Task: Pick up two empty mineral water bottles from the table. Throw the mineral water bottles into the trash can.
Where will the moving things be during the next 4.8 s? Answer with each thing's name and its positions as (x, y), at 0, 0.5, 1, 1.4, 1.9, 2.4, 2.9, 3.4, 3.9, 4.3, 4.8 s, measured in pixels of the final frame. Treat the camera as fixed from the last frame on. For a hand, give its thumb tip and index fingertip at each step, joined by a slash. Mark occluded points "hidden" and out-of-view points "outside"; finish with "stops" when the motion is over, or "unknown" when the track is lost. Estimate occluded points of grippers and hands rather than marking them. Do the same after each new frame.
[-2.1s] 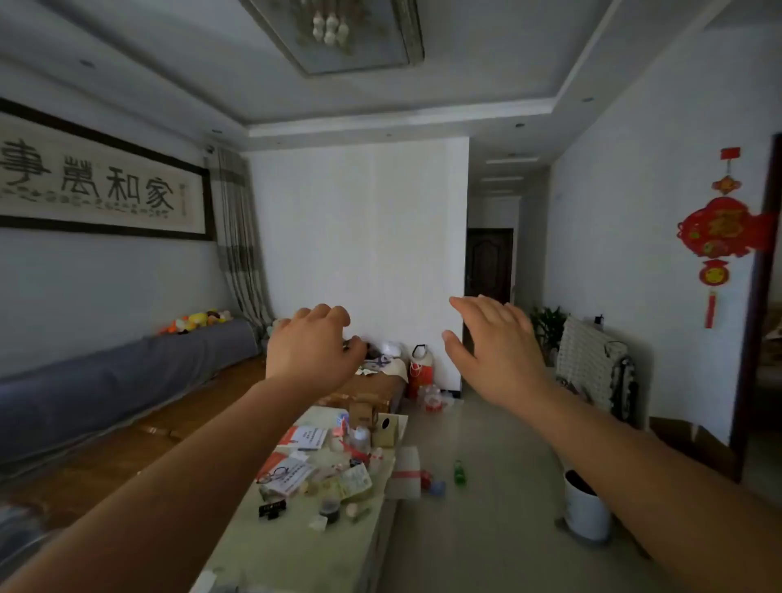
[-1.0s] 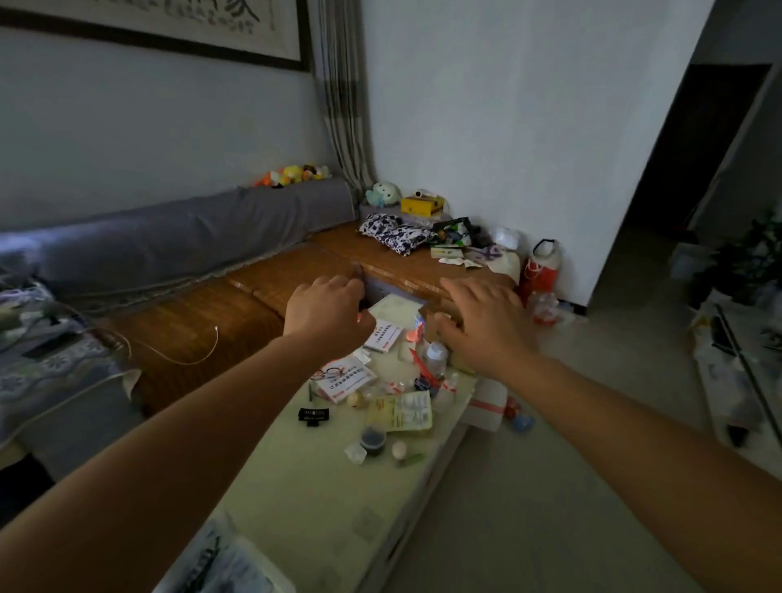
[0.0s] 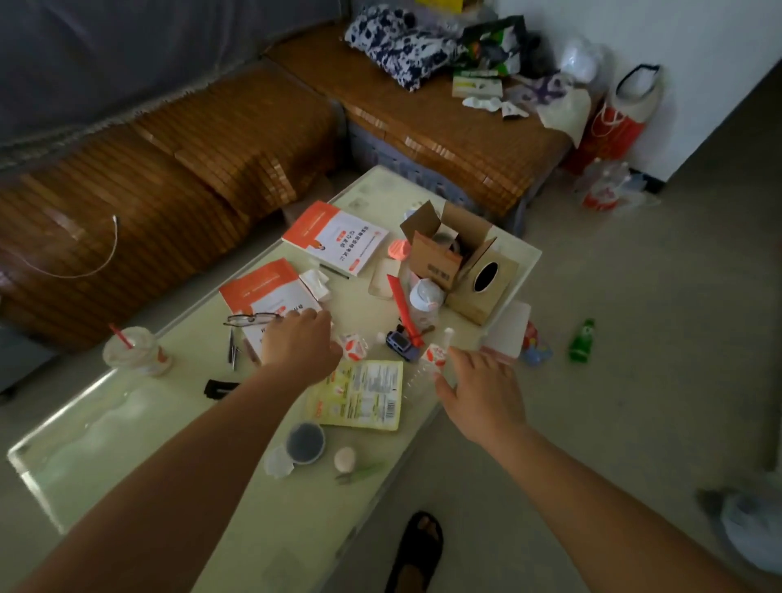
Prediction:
clear water bottle with red and white label: (349, 348) (349, 348) (347, 345) (344, 329) (427, 245) (706, 255) outside outside outside outside outside
clear water bottle with red and white label: (430, 364) (430, 364) (429, 359) (438, 355) (530, 290) outside outside outside outside outside outside
left hand: (339, 335)/(325, 314) (347, 338)/(338, 325) (350, 358)/(342, 329) (333, 337)/(337, 323) (416, 260)/(414, 247) (689, 268)/(682, 255) outside outside outside outside outside
right hand: (435, 372)/(448, 355) (420, 370)/(438, 360) (409, 363)/(446, 348) (420, 367)/(455, 342) (510, 305)/(562, 275) outside outside outside outside outside outside

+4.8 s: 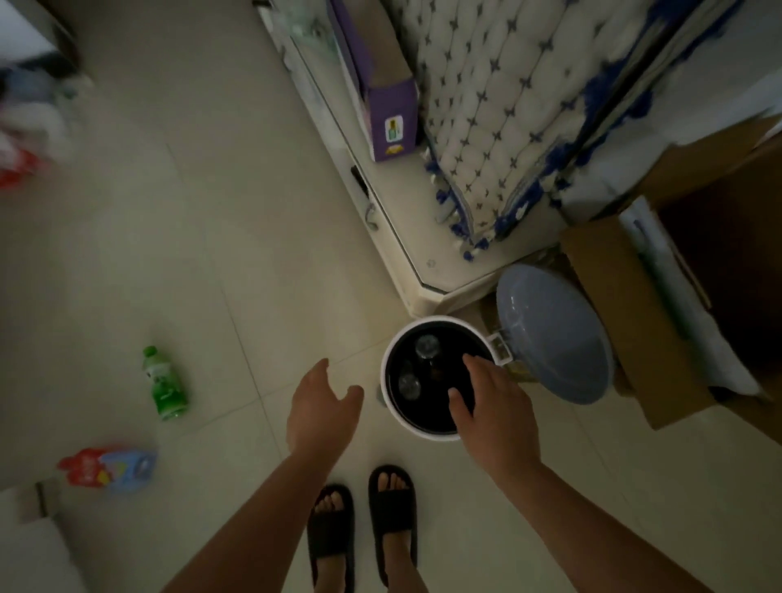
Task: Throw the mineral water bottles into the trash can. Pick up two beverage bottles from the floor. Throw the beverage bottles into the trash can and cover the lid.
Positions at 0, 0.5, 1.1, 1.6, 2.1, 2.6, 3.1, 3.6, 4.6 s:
red and blue iced tea bottle: (110, 468) (110, 468) (110, 468) (110, 468) (99, 463) (26, 465) outside (244, 382) (461, 375)
green tea bottle: (164, 383) (164, 383) (164, 383) (164, 383) (170, 374) (133, 391) (111, 319) (394, 377) (470, 402)
left hand: (355, 383)/(321, 354) (56, 416)/(0, 391) outside outside (112, 451)/(98, 485) (27, 455)/(27, 475) outside (238, 388)/(217, 362) (461, 349)/(433, 343)
right hand: (452, 390)/(467, 358) (167, 363)/(184, 310) outside (24, 415)/(37, 385) (135, 409)/(160, 379) (84, 417)/(99, 385) outside/(2, 325) (340, 391)/(369, 387) (514, 394)/(533, 395)

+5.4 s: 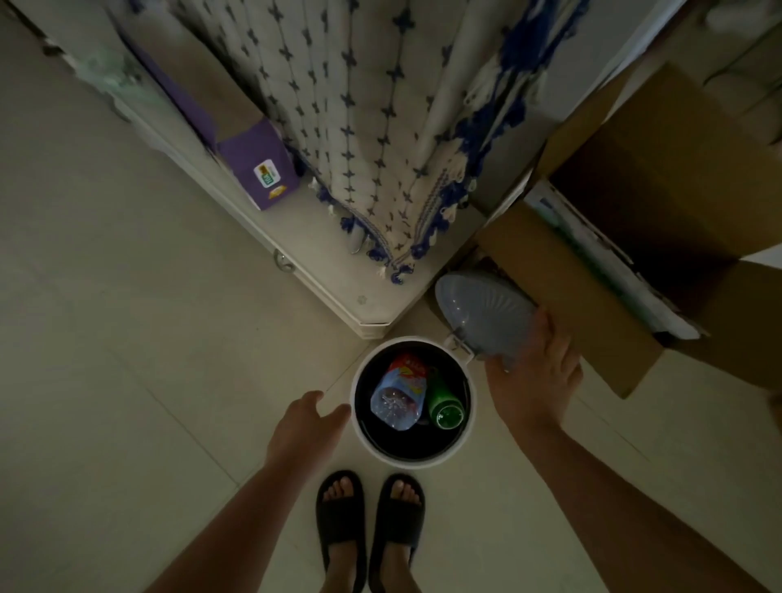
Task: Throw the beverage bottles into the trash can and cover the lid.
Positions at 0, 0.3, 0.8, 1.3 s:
red and blue iced tea bottle: (401, 391) (401, 391) (394, 397) (429, 423)
gray trash can lid: (491, 317) (484, 334) (475, 354) (463, 357)
left hand: (345, 403)/(319, 389) (323, 418)/(296, 402) (394, 416)/(389, 414) (491, 422)/(459, 396)
right hand: (494, 357)/(544, 312) (469, 410)/(508, 353) (441, 462)/(468, 382) (488, 457)/(474, 408)

